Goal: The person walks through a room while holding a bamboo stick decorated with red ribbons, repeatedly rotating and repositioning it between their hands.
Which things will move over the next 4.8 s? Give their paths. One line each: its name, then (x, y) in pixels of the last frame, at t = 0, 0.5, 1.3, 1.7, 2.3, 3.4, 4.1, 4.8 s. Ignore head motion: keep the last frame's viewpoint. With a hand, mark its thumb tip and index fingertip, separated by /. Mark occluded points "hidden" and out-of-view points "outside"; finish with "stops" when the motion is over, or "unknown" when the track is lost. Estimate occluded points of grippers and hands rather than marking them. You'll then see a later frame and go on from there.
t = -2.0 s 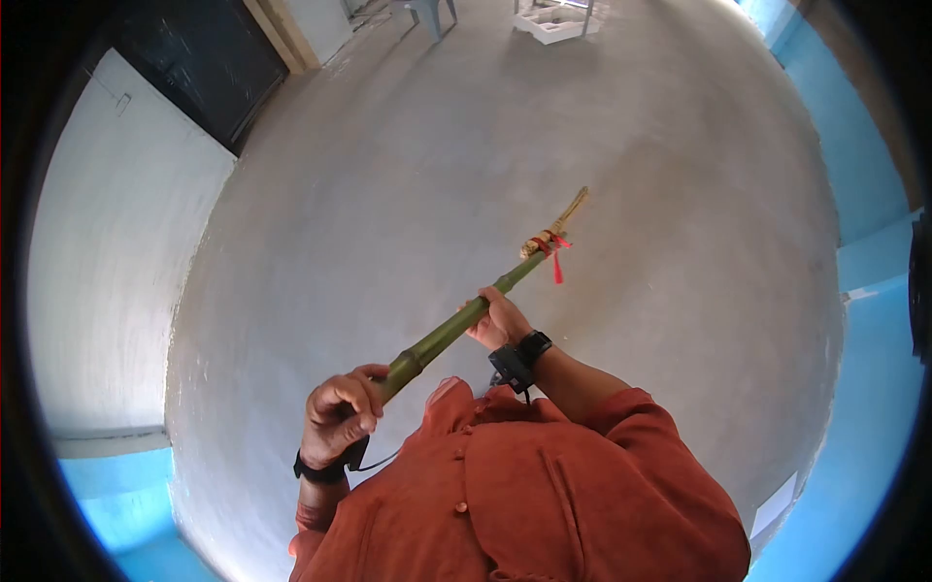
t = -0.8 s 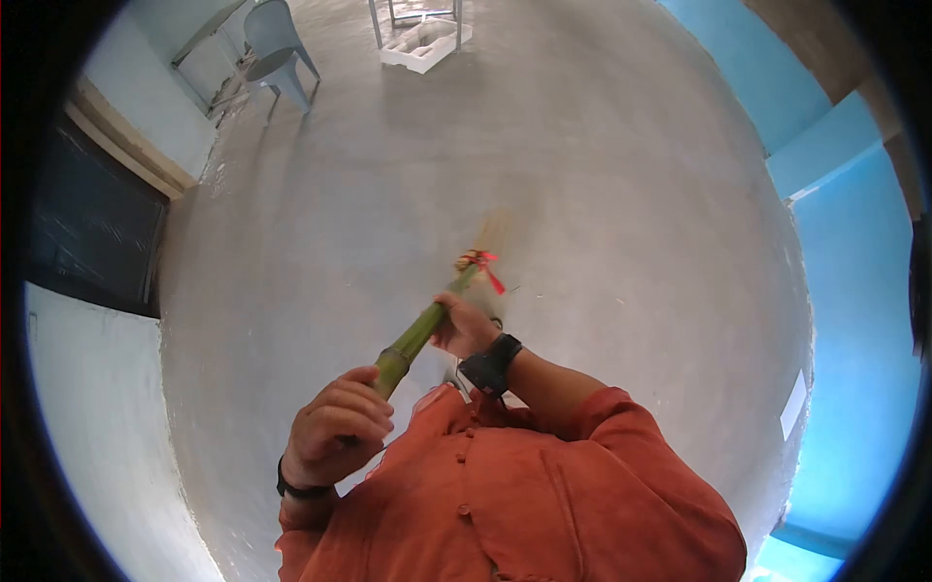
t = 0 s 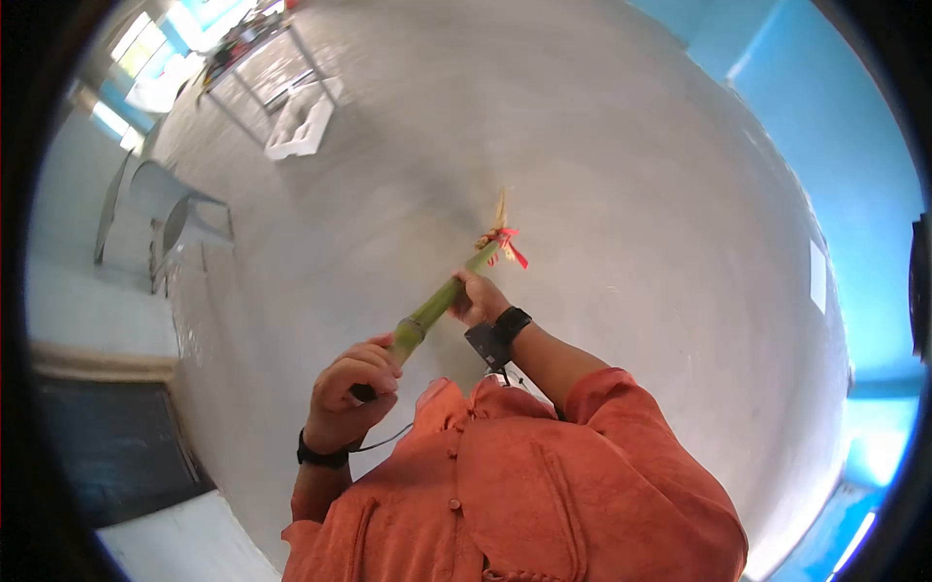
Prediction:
green bamboo-handled broom with red ribbon: (451, 291) (539, 321) (430, 207) (470, 251) (574, 452) (515, 253) (489, 313) (519, 317)
left hand: (399, 393)/(388, 386) (439, 286)/(453, 262) (349, 211)/(348, 190) (341, 247)/(342, 225) (551, 412)/(561, 401) (392, 246)/(403, 226) (448, 214)/(453, 210) (437, 269)/(438, 253)
right hand: (454, 270)/(452, 280) (552, 320)/(541, 322) (451, 208)/(443, 210) (489, 249)/(481, 254) (579, 444)/(566, 445) (526, 253)/(517, 256) (491, 317)/(479, 314) (537, 323)/(527, 327)

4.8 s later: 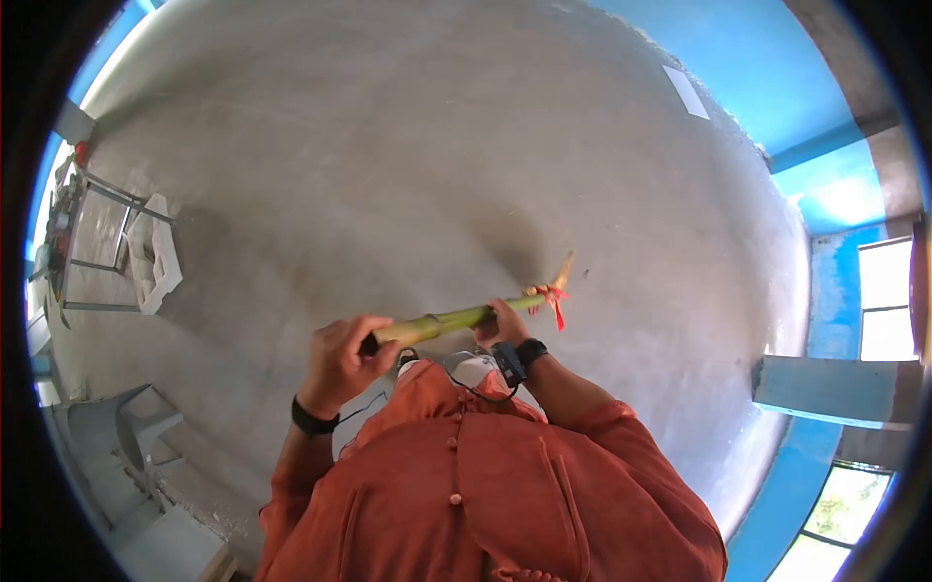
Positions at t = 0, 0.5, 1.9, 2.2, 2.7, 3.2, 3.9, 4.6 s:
green bamboo-handled broom with red ribbon: (481, 314) (569, 329) (535, 185) (560, 159) (601, 218) (627, 215) (571, 96) (472, 76)
left hand: (395, 341)/(383, 326) (530, 333)/(520, 315) (513, 155)/(500, 145) (578, 175)/(549, 148) (552, 183)/(549, 181) (603, 179)/(598, 181) (596, 70)/(577, 65) (486, 52)/(476, 48)
right hand: (488, 299)/(483, 308) (567, 319)/(557, 328) (502, 195)/(496, 203) (525, 162)/(514, 171) (591, 223)/(586, 231) (613, 221)/(607, 229) (537, 119)/(534, 124) (443, 106)/(445, 112)

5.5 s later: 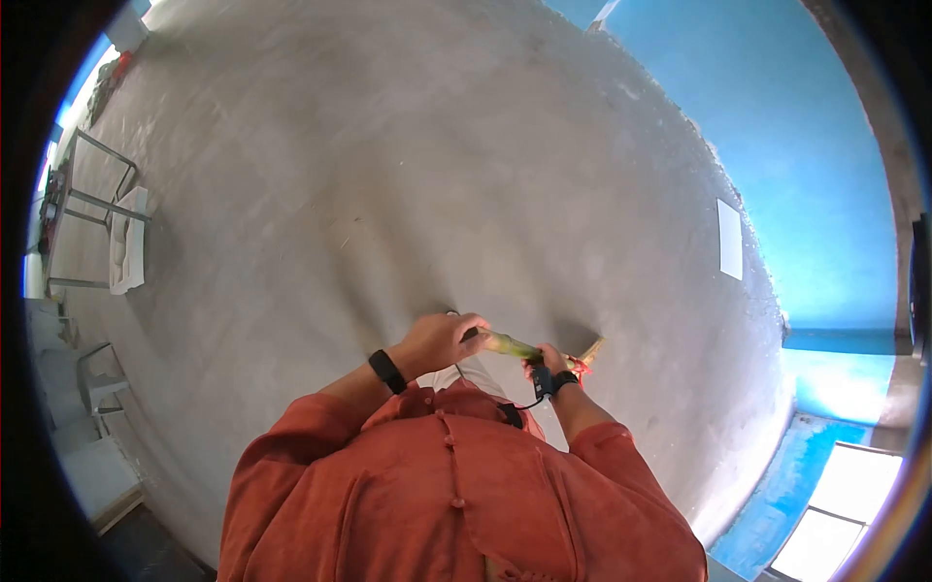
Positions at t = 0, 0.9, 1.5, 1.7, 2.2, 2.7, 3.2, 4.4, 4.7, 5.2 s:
green bamboo-handled broom with red ribbon: (530, 354) (400, 204) (562, 230) (592, 238) (530, 166) (470, 65) (545, 74) (485, 0) outside (526, 43)
left hand: (480, 337)/(479, 324) (346, 303)/(336, 279) (503, 207)/(498, 192) (554, 207)/(547, 196) (464, 125)/(463, 121) (486, 62)/(488, 41) (497, 41)/(494, 35) outside outside (497, 7)/(490, 4)
right hand: (534, 343)/(524, 352) (399, 197)/(392, 211) (562, 233)/(551, 244) (587, 244)/(579, 252) (514, 177)/(507, 187) (443, 86)/(444, 96) (539, 94)/(538, 100) (457, 28)/(457, 33) (479, 20)/(479, 26) (513, 75)/(515, 80)

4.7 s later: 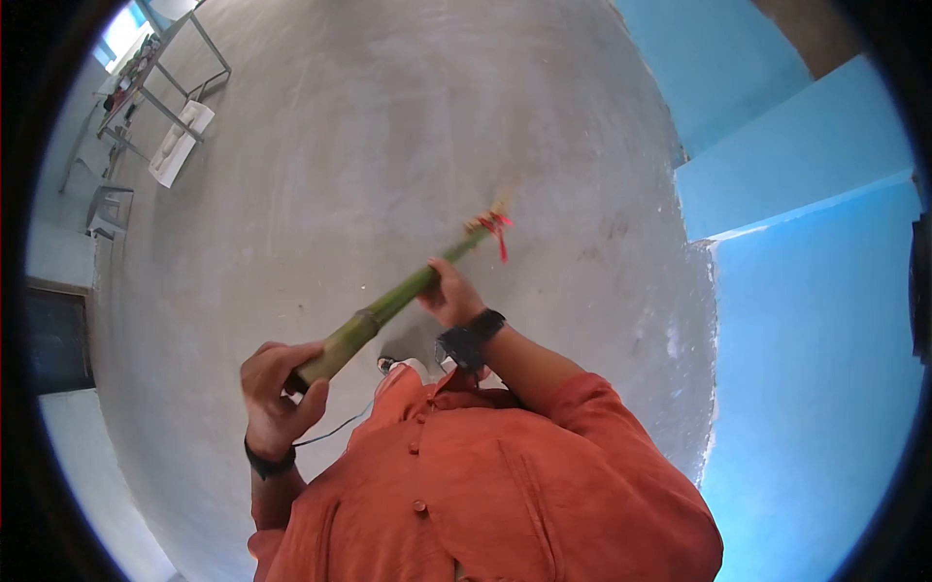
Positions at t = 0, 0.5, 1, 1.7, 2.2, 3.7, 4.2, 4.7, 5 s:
green bamboo-handled broom with red ribbon: (421, 279) (458, 337) (362, 282) (354, 291) (276, 331) (215, 383) (182, 404) (180, 339) (146, 340)
left hand: (326, 377)/(318, 352) (359, 330)/(358, 316) (307, 420)/(290, 402) (299, 386)/(281, 377) (192, 442)/(172, 421) (174, 476)/(177, 479) (155, 504)/(151, 494) (126, 426)/(134, 432) (96, 427)/(100, 427)
right hand: (435, 259)/(429, 269) (466, 326)/(459, 337) (386, 255)/(382, 267) (379, 267)/(382, 279) (313, 301)/(313, 307) (247, 364)/(253, 364) (219, 393)/(224, 396) (213, 332)/(218, 335) (181, 345)/(185, 349)

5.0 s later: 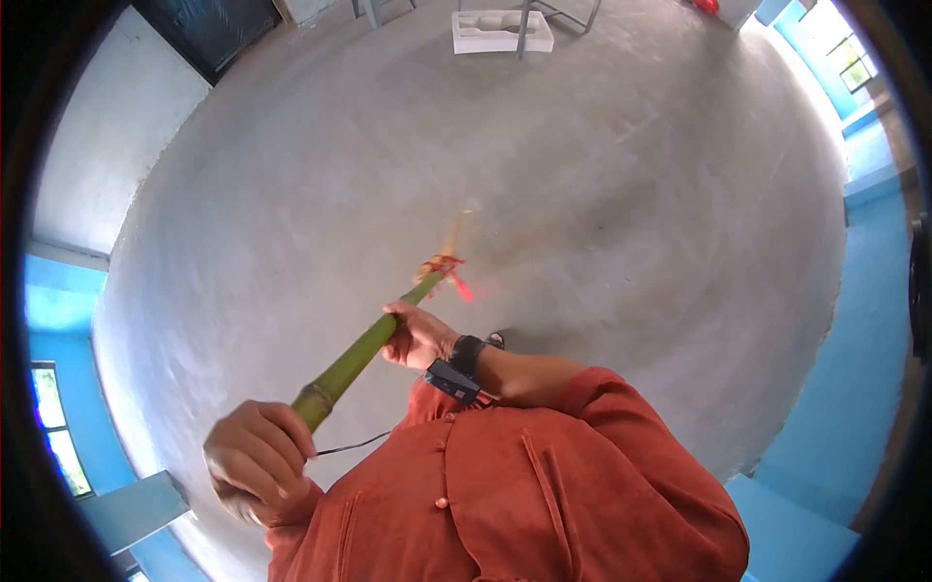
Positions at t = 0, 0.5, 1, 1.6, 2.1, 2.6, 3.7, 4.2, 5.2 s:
green bamboo-handled broom with red ribbon: (386, 326) (408, 263) (385, 219) (399, 176) (407, 123) (494, 48) outside outside (629, 55)
left hand: (278, 505)/(275, 490) (274, 327)/(277, 335) (296, 339)/(297, 319) (242, 199)/(261, 211) (364, 98)/(376, 98) outside outside outside outside
right hand: (387, 308)/(390, 320) (424, 260)/(426, 271) (399, 226)/(395, 237) (425, 190)/(421, 198) (406, 155)/(405, 163) (492, 86)/(483, 88) (499, 13)/(490, 13) (527, 7)/(522, 9) (616, 96)/(611, 94)

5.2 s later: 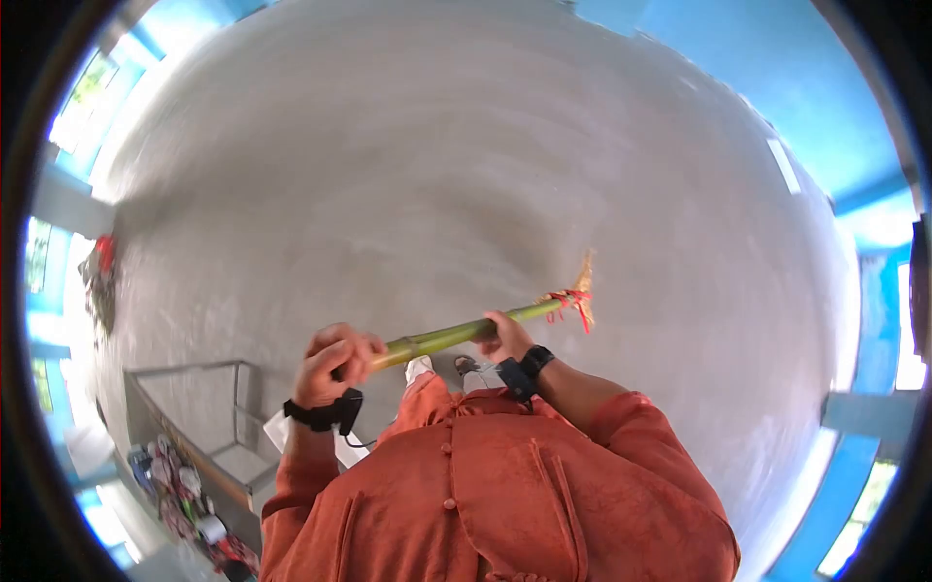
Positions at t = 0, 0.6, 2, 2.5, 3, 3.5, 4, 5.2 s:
green bamboo-handled broom with red ribbon: (478, 329) (434, 335) (607, 375) (350, 335) (278, 317) (509, 347) (656, 412) (550, 290)
left hand: (346, 343)/(356, 366) (331, 345)/(336, 356) (412, 370)/(420, 365) (249, 356)/(251, 325) (259, 455)/(242, 426) (393, 422)/(405, 385) (540, 382)/(550, 370) (500, 294)/(484, 279)
right hand: (488, 312)/(485, 320) (446, 321)/(436, 336) (613, 367)/(602, 373) (361, 326)/(354, 337) (295, 306)/(294, 313) (517, 326)/(510, 332) (664, 405)/(655, 401) (525, 261)/(513, 264)

